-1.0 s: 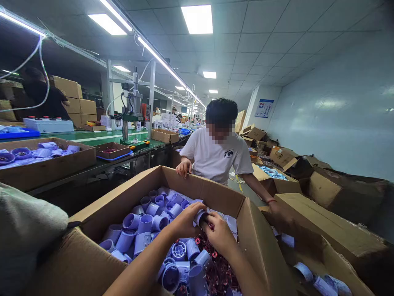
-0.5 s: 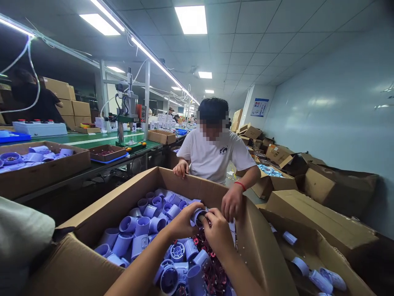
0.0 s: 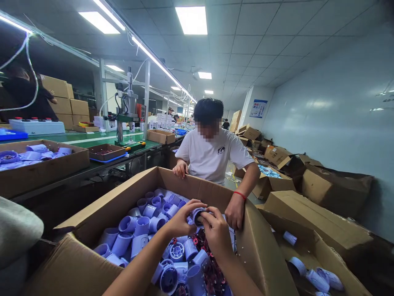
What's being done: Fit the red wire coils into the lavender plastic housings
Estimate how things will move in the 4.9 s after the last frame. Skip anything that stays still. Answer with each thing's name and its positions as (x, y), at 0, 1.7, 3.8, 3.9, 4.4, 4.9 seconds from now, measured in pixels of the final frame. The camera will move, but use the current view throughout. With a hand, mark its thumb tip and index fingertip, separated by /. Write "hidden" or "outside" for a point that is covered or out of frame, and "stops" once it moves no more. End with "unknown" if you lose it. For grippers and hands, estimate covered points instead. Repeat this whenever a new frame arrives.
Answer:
left hand: (195, 229)/(207, 209) (198, 228)/(205, 218) (185, 212)/(182, 211) (186, 218)/(182, 218) (186, 243)/(187, 242) (188, 199)/(187, 205)
right hand: (204, 216)/(196, 216) (198, 219)/(199, 213) (198, 242)/(196, 232) (198, 245)/(197, 233) (196, 239)/(194, 237) (194, 221)/(193, 215)

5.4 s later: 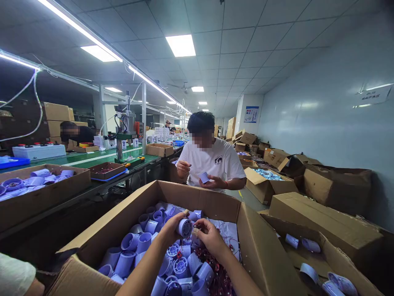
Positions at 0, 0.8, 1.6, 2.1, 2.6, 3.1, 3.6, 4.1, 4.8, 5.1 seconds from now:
lavender plastic housing: (185, 228) (187, 216) (194, 219) (194, 221) (197, 223) (198, 224) (199, 225) (201, 230) (203, 243) (206, 224)
red wire coil: (196, 226) (218, 211) (204, 219) (203, 220) (198, 221) hidden hidden hidden hidden hidden
left hand: (189, 211)/(188, 220) (193, 223)/(188, 211) (199, 225)/(197, 212) (198, 225)/(197, 213) (197, 229)/(199, 219) (196, 230)/(200, 219) (199, 232)/(201, 222) (204, 239)/(205, 227) (204, 251)/(209, 241) (203, 235)/(201, 217)
right hand: (191, 231)/(194, 227) (221, 211)/(220, 207) (208, 218)/(206, 216) (200, 223)/(200, 218) (200, 226)/(196, 225) (199, 226)/(197, 229) (199, 228)/(194, 226) (203, 232)/(203, 218) (212, 241)/(205, 233) (208, 223)/(208, 216)

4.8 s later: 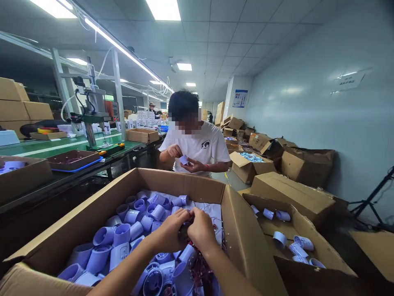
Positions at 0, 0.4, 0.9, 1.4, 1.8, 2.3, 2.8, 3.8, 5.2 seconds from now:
lavender plastic housing: (185, 229) (189, 210) hidden hidden hidden hidden hidden hidden hidden
red wire coil: hidden hidden hidden hidden hidden (174, 224) (183, 209) (181, 206) (179, 214)
left hand: (185, 237)/(190, 228) (186, 221)/(184, 204) unknown
right hand: (194, 226)/(187, 219) (190, 209)/(191, 201) (176, 225)/(182, 228) (185, 242)/(180, 230) (177, 241)/(175, 237) (173, 231)/(169, 228) (182, 203)/(187, 195) (185, 207)/(183, 206) (180, 222)/(177, 217)

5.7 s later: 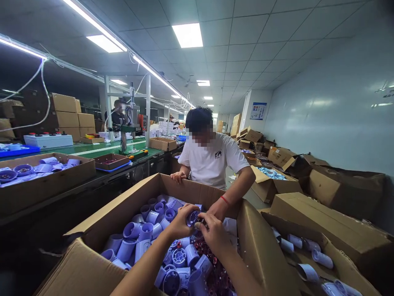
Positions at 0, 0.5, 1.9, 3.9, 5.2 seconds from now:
lavender plastic housing: (193, 219) (196, 221) (202, 231) hidden hidden
left hand: (195, 227)/(201, 213) (194, 232)/(204, 216) (202, 243)/(209, 230) (188, 229)/(182, 235) (189, 234)/(183, 225)
right hand: (199, 224)/(195, 218) (199, 219)/(198, 219) (206, 230)/(201, 221) (192, 241)/(188, 238) (205, 213)/(205, 205)

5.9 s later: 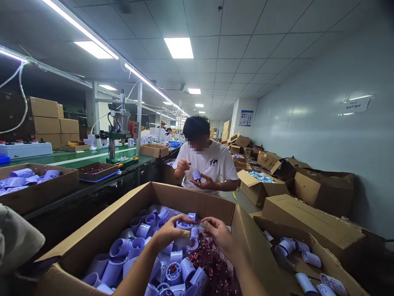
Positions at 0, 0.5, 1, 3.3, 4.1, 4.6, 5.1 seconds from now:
red wire coil: (202, 223) (211, 224) (204, 225) (196, 227) (198, 237) (195, 225) hidden
lavender plastic housing: (183, 226) (181, 225) (177, 216) (194, 224) (197, 233) (195, 225) (195, 226)
left hand: (190, 237)/(190, 224) (186, 231)/(186, 220) (180, 213)/(177, 214) unknown
right hand: (202, 223)/(201, 223) (213, 219)/(209, 221) (207, 222)/(204, 223) (194, 228)/(194, 229) (199, 234)/(198, 227) (203, 222)/(199, 221) (201, 229)/(192, 226)

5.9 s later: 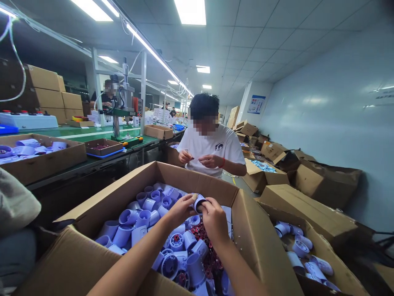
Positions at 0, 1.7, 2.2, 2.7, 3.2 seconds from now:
lavender plastic housing: (199, 203) (271, 210) hidden hidden hidden
right hand: (204, 205)/(197, 205) (245, 192)/(238, 196) (199, 226)/(202, 231) (212, 194)/(208, 194) (210, 196)/(206, 198)

